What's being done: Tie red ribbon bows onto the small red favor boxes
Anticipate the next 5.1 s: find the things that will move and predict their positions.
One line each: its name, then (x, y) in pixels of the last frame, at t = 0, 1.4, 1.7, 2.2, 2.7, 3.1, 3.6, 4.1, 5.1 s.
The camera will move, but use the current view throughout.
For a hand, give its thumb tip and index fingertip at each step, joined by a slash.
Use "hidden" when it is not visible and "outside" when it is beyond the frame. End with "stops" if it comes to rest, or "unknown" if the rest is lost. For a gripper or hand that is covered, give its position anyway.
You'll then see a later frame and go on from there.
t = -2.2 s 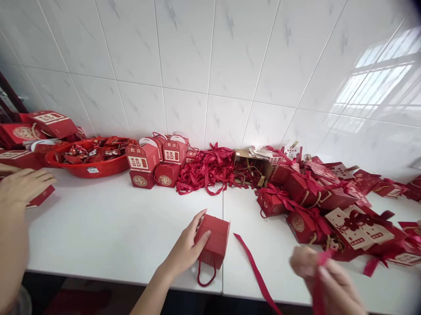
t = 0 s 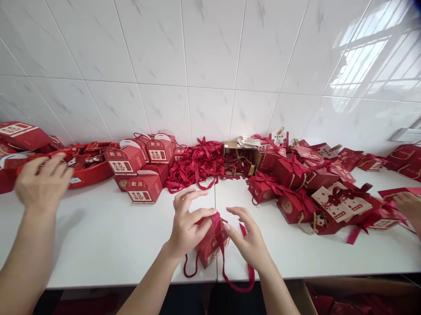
red satin ribbon: (226, 262) (224, 251) (225, 250) (233, 256) (232, 248) (214, 231) (213, 224) stops
left hand: (209, 211)/(217, 215) (187, 226)/(187, 219) (187, 230)/(187, 223) (190, 246)/(188, 233) (191, 225)/(188, 236) (174, 224)/(174, 222) (195, 226)/(195, 239) (205, 227)/(195, 237) (187, 255)/(193, 251)
right hand: (225, 223)/(224, 213) (209, 221)/(211, 229) (209, 222)/(211, 230) (209, 226)/(213, 234) (210, 218)/(207, 223) (235, 235)/(234, 236) (228, 230)/(231, 230) (219, 231)/(212, 227) (238, 240)/(239, 240)

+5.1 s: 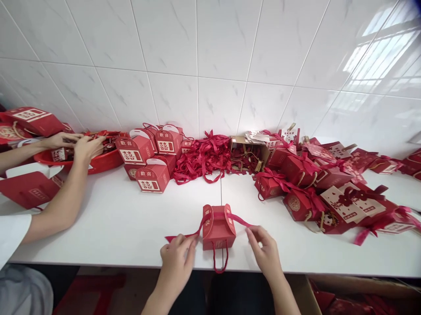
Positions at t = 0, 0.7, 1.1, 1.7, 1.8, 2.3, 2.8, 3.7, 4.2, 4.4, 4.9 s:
red satin ribbon: (219, 216) (222, 216) (221, 218) (219, 216) (218, 216) (216, 216) (217, 219) (217, 223) (218, 216) (215, 209) (216, 204)
left hand: (194, 242)/(199, 238) (197, 229)/(202, 226) (198, 225)/(198, 216) (181, 219)/(185, 210) (176, 218)/(180, 210) (161, 207)/(166, 201) (202, 177)/(203, 173) (209, 172)/(216, 181) (220, 190)/(220, 186) (209, 190)/(211, 180) (215, 188)/(216, 197)
right hand: (245, 231)/(244, 231) (245, 219)/(239, 219) (246, 222)/(242, 221) (251, 222)/(251, 226) (250, 223)/(250, 226) (259, 217)/(256, 217) (256, 181)/(250, 178) (249, 169)/(243, 178) (227, 189)/(217, 189) (229, 196)/(217, 196) (235, 196)/(218, 196)

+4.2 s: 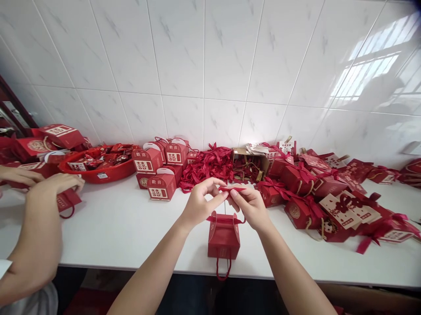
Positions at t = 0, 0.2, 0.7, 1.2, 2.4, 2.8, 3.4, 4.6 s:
red satin ribbon: (225, 214) (222, 209) (223, 205) (226, 207) (224, 224) (224, 224) (224, 226) (225, 223)
left hand: (226, 193)/(227, 190) (217, 193)/(219, 185) (222, 191)/(223, 200) (225, 205)/(229, 203) (178, 231)/(177, 232) (208, 222)/(209, 217) (215, 226)/(202, 230) (215, 218)/(214, 216)
right hand: (232, 191)/(224, 192) (234, 198)/(224, 198) (239, 198)/(224, 199) (238, 200)/(226, 194) (273, 225)/(272, 220) (237, 221)/(238, 228) (241, 225)/(248, 234) (232, 220)/(226, 224)

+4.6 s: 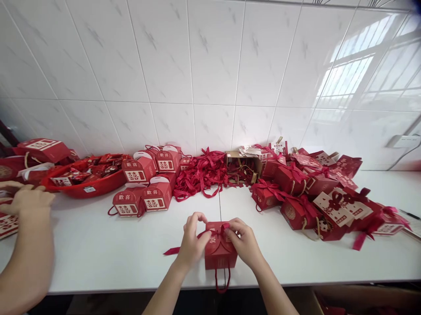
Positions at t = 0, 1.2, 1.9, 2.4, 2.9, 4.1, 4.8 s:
small red favor box: (220, 246) (217, 248) (216, 246) (217, 250) (215, 253) stops
red satin ribbon: (219, 232) (220, 228) (216, 233) (217, 230) (219, 235) (220, 249) (218, 254)
left hand: (208, 228)/(207, 225) (219, 228)/(219, 223) (209, 235)/(211, 238) (214, 227)/(212, 228) (215, 232)/(216, 239) (217, 239)/(213, 242) (210, 237)/(211, 230)
right hand: (225, 228)/(220, 233) (219, 229)/(224, 244) (220, 234)/(216, 232) (221, 232)/(220, 245) (228, 232)/(222, 234) (226, 236)/(216, 228) (224, 249)/(212, 252)

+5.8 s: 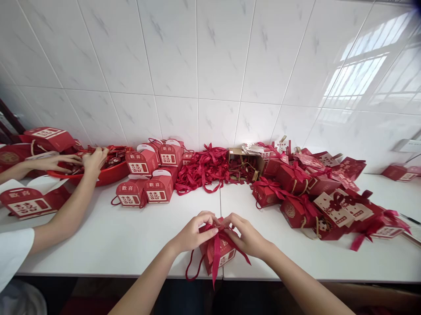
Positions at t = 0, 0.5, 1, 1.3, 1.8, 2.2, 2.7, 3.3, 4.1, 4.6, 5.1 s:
small red favor box: (218, 248) (218, 248) (219, 248) (219, 248) (218, 250) (219, 250) (217, 249) (321, 146) hidden hidden hidden
red satin ribbon: (220, 236) (220, 238) (220, 236) (221, 236) (221, 239) (221, 240) (217, 240) (316, 134) hidden hidden hidden
left hand: (218, 230)/(211, 233) (220, 228)/(212, 237) (221, 233)/(219, 229) (223, 233)/(221, 232) (222, 237)/(218, 238) (222, 238)/(217, 235) (193, 221)/(199, 220) (202, 227)/(200, 229) (153, 199)/(124, 192) (149, 193)/(132, 188) (137, 200)/(132, 194)
right hand: (229, 231)/(221, 230) (234, 227)/(234, 230) (229, 230)/(227, 225) (229, 224)/(229, 230) (231, 223)/(232, 229) (232, 224)/(233, 228) (233, 275)/(221, 222) (307, 154)/(332, 144) (226, 236)/(223, 227) stops

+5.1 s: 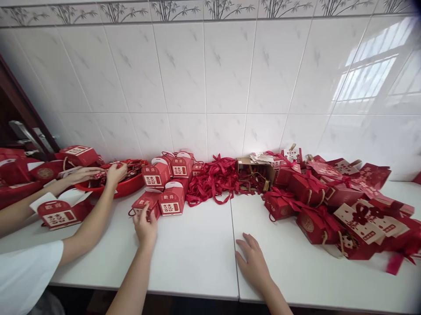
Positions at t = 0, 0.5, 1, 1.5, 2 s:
small red favor box: (146, 207) (143, 225) (188, 243) (213, 240) (223, 237)
red satin ribbon: (222, 200) (222, 200) (224, 199) (234, 219) hidden
left hand: (153, 211)/(148, 205) (110, 241)/(126, 223) (153, 269)/(171, 253) (208, 273)/(218, 259) (202, 238)/(208, 226)
right hand: (240, 253)/(237, 243) (240, 252)/(236, 243) (220, 210)/(217, 203) (246, 230)/(242, 228) unknown

